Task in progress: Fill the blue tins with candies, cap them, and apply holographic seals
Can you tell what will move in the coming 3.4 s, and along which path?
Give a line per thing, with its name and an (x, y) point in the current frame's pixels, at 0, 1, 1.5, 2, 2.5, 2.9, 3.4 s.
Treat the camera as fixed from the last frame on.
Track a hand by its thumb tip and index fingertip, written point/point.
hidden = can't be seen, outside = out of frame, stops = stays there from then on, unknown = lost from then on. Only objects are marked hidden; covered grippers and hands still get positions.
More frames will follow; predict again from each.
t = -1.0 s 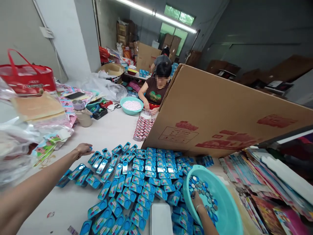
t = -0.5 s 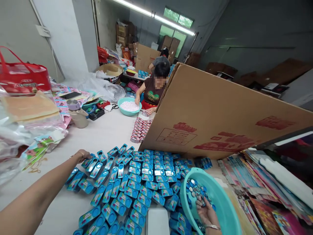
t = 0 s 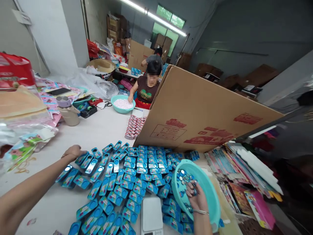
handful of small round blue caps: (194, 189) (82, 207) hidden hidden hidden hidden (98, 184)
right hand: (192, 181)/(190, 183) (81, 208)/(83, 203) (92, 173)/(91, 174) unknown

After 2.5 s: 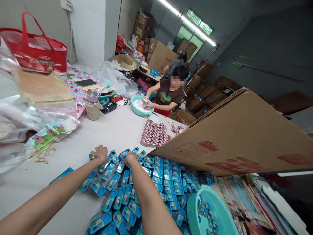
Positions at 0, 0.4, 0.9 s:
left hand: (109, 158)/(107, 151) (111, 158)/(105, 154) (122, 187)/(128, 187)
right hand: (124, 163)/(125, 162) (130, 159)/(131, 160) (124, 194)/(120, 192)

